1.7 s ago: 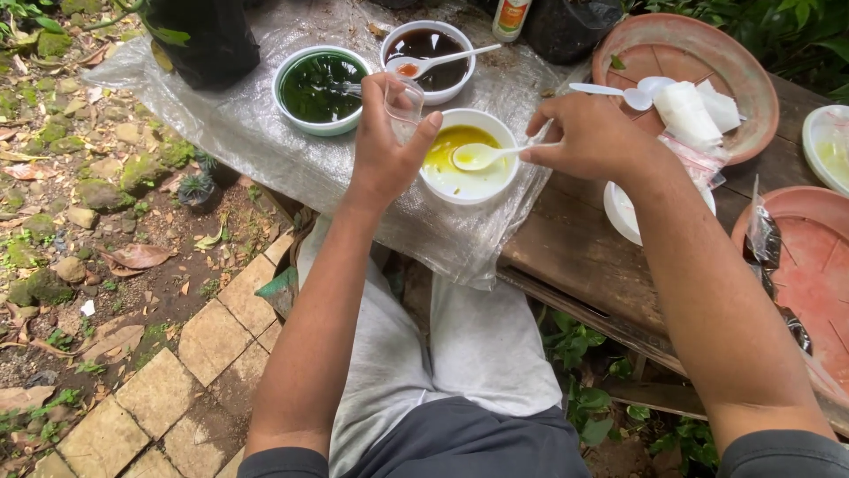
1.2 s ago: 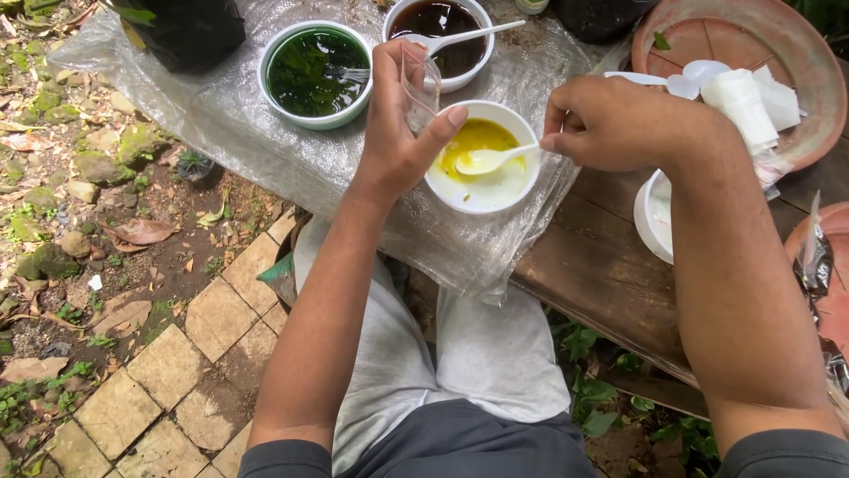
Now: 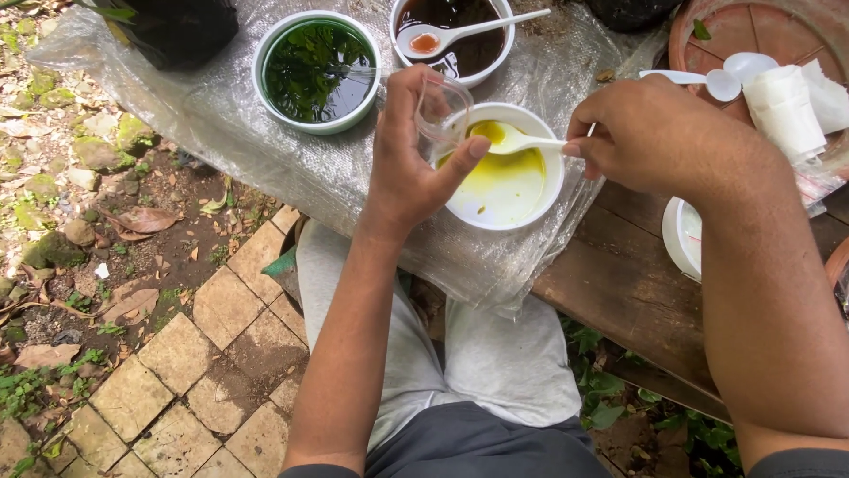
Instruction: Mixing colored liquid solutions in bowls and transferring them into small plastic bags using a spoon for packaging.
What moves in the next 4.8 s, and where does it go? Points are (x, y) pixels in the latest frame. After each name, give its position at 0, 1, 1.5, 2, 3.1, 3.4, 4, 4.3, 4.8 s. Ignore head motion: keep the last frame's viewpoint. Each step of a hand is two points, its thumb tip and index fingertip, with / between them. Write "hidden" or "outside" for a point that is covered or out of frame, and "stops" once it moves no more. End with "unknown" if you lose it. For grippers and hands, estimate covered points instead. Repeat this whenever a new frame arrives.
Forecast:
white plastic spoon with yellow residue: (524, 141) (504, 87) (521, 78) (525, 173) (537, 86) (522, 79) (499, 93) (554, 75) (547, 160)
right hand: (576, 148)/(588, 172) (559, 111)/(570, 99) (580, 94)/(589, 99) (581, 163)/(604, 198) (601, 97)/(607, 106) (588, 94)/(589, 98) (555, 112)/(568, 102) (608, 90)/(616, 91) (612, 146)/(634, 179)

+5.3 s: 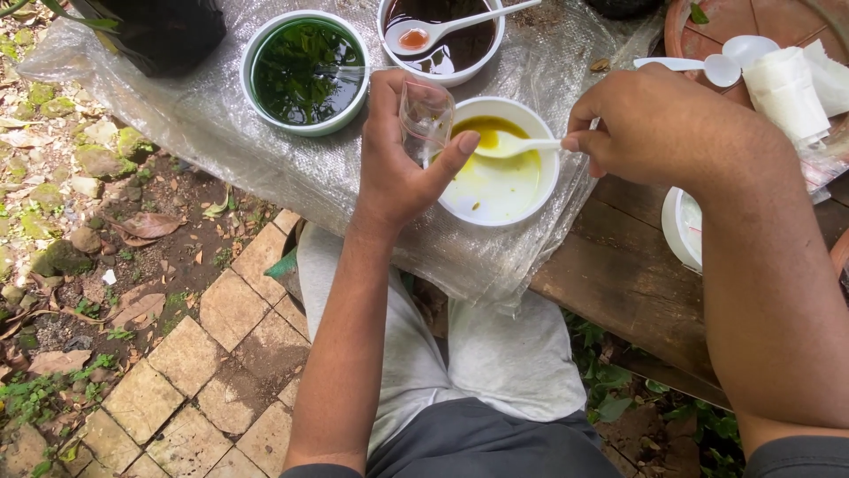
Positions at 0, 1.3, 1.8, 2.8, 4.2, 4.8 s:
small clear zip bag: (426, 119) (427, 132) (427, 127) (420, 124) (453, 135) (427, 120)
white plastic spoon with yellow residue: (525, 145) (488, 99) (487, 96) (551, 159) (547, 174) (531, 178)
left hand: (471, 133)/(429, 97) (474, 135)/(429, 86) (474, 134)/(429, 90) (436, 130)/(423, 91) (452, 143)/(455, 90) (436, 126)/(433, 84)
right hand: (576, 140)/(599, 174) (546, 111)/(557, 103) (550, 112)/(561, 104) (616, 134)/(613, 147) (602, 139)/(615, 153) (569, 151)/(591, 155)

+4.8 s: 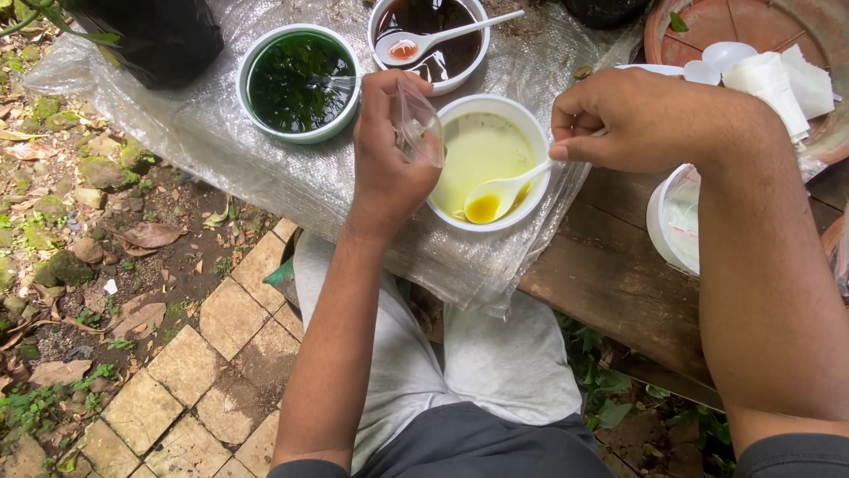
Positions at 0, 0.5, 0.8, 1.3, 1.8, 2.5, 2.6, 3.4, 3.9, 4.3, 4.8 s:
small clear zip bag: (417, 126) (409, 129) (414, 132) (419, 137) (420, 116) (423, 119) (425, 120) (445, 120) (425, 115) (411, 125) (435, 127)
white plastic spoon with yellow residue: (520, 182) (536, 108) (524, 81) (477, 99) (543, 84) (553, 137) (554, 141) (528, 169) (518, 173) (537, 132) (548, 90)
left hand: (427, 132)/(422, 92) (464, 149)/(412, 95) (463, 143)/(419, 102) (468, 141)/(419, 102) (445, 134)/(405, 96) (436, 123)/(412, 95) (436, 125)/(417, 97) (441, 138)/(430, 90) (438, 123)/(411, 93) (463, 129)/(407, 100) (477, 143)/(428, 106)
right hand: (556, 155)/(577, 158) (598, 84)/(612, 94) (599, 63)/(619, 72) (539, 96)/(557, 84) (609, 67)/(634, 74) (600, 122)/(627, 110) (603, 122)/(632, 116) (563, 152)/(588, 147) (550, 152)/(580, 150) (584, 112)/(613, 113) (603, 68)/(648, 83)

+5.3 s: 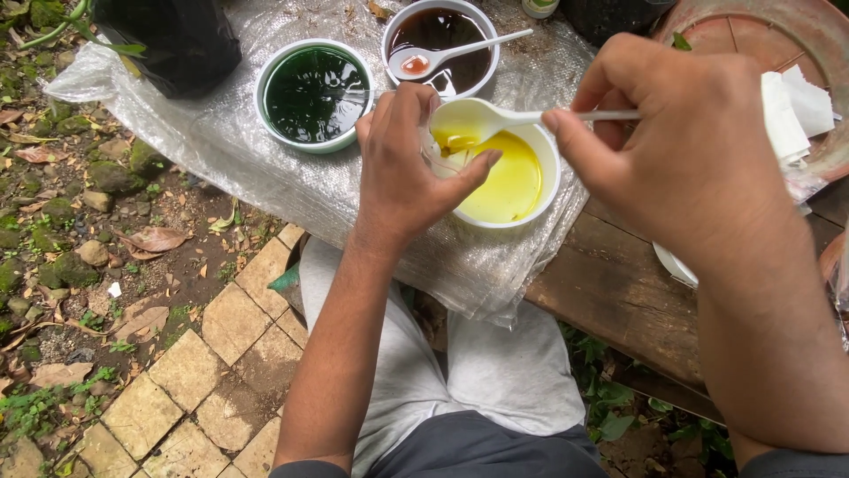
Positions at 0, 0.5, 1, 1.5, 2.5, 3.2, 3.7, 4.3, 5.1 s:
small clear zip bag: (448, 149) (433, 130) (435, 125) (431, 125) (456, 150) (468, 149) (458, 145) (355, 243) hidden
white plastic spoon with yellow residue: (509, 118) (555, 98) (523, 174) (507, 150) outside (550, 41) (585, 194) (568, 85) (507, 159)
white bowl of yellow liquid: (499, 169) (499, 169) (499, 169) (506, 165) (578, 21) hidden hidden (557, 121) (510, 181)
left hand: (494, 151)/(435, 122) (458, 148)/(424, 116) (442, 146)/(421, 111) (446, 131)/(417, 100) (518, 181)/(458, 137) (549, 166)/(460, 125) (542, 152)/(448, 124) (335, 200)/(414, 134) unknown
right hand: (550, 117)/(590, 119) (609, 88)/(650, 98) (574, 156)/(582, 157) (545, 137)/(565, 109) outside (557, 61)/outside (518, 152)/(565, 72) (633, 49)/(621, 68) (522, 179)/(559, 145)

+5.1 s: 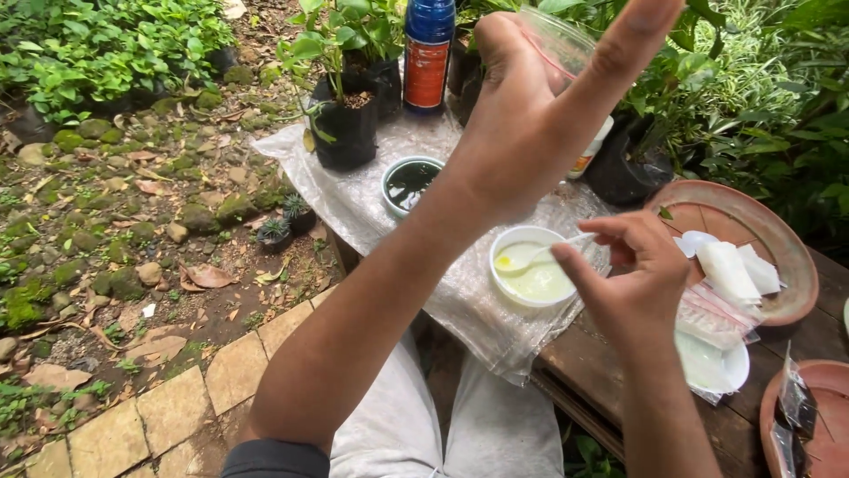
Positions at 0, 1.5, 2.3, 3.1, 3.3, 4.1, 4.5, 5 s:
small clear zip bag: (560, 56) (635, 164) (670, 200) (847, 333) outside outside (848, 356) (848, 356)
left hand: (654, 40)/(570, 55) (615, 122)/(619, 137) (629, 165)/(621, 176) (602, 306)/(600, 288) (564, 326)/(559, 318) (578, 345)/(576, 344) (522, 296)/(517, 296) (458, 229)/(442, 219)
right hand: (557, 242)/(578, 231) (673, 166)/(674, 155) (669, 175)/(668, 197) outside outside (843, 346)/outside (813, 333)/outside (552, 333)/(546, 219)

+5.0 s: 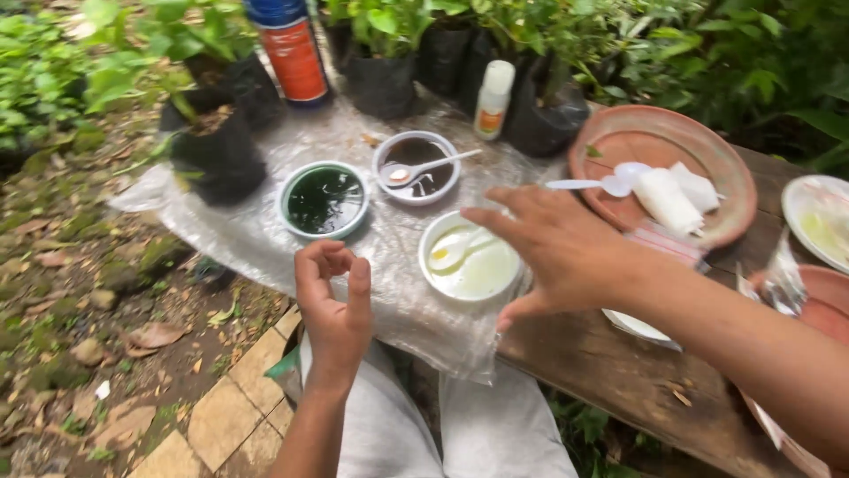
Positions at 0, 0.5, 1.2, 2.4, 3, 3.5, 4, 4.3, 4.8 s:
bowl of green liquid: (324, 200) (324, 200) (326, 192) (358, 224) (370, 234) (373, 232) (374, 233) (375, 233) (367, 236)
white bowl of dark brown liquid: (417, 167) (417, 167) (409, 163) (404, 162) (405, 163) (396, 161) (354, 154) (323, 161) (293, 176)
white plastic spoon with red residue: (419, 169) (419, 169) (404, 171) (406, 163) (397, 168) (390, 168) (352, 158) (324, 166) (292, 177)
clear plastic spoon: hidden hidden hidden (375, 217) (401, 224) (403, 226) (401, 227) (400, 227) (389, 228)
left hand: (360, 261)/(343, 248) (359, 205)/(299, 154) (371, 218)/(326, 145) (380, 251)/(359, 164) (396, 261)/(371, 172) (395, 261)/(372, 177) (392, 262)/(374, 186) (402, 266)/(371, 185) (406, 290)/(327, 217)
right hand: (500, 334)/(463, 212) (466, 326)/(434, 211) (408, 207)/(383, 128) (449, 249)/(441, 159) (399, 199)/(383, 126) (418, 200)/(374, 123) (380, 185)/(335, 115) (354, 191)/(300, 125) (334, 201)/(269, 141)

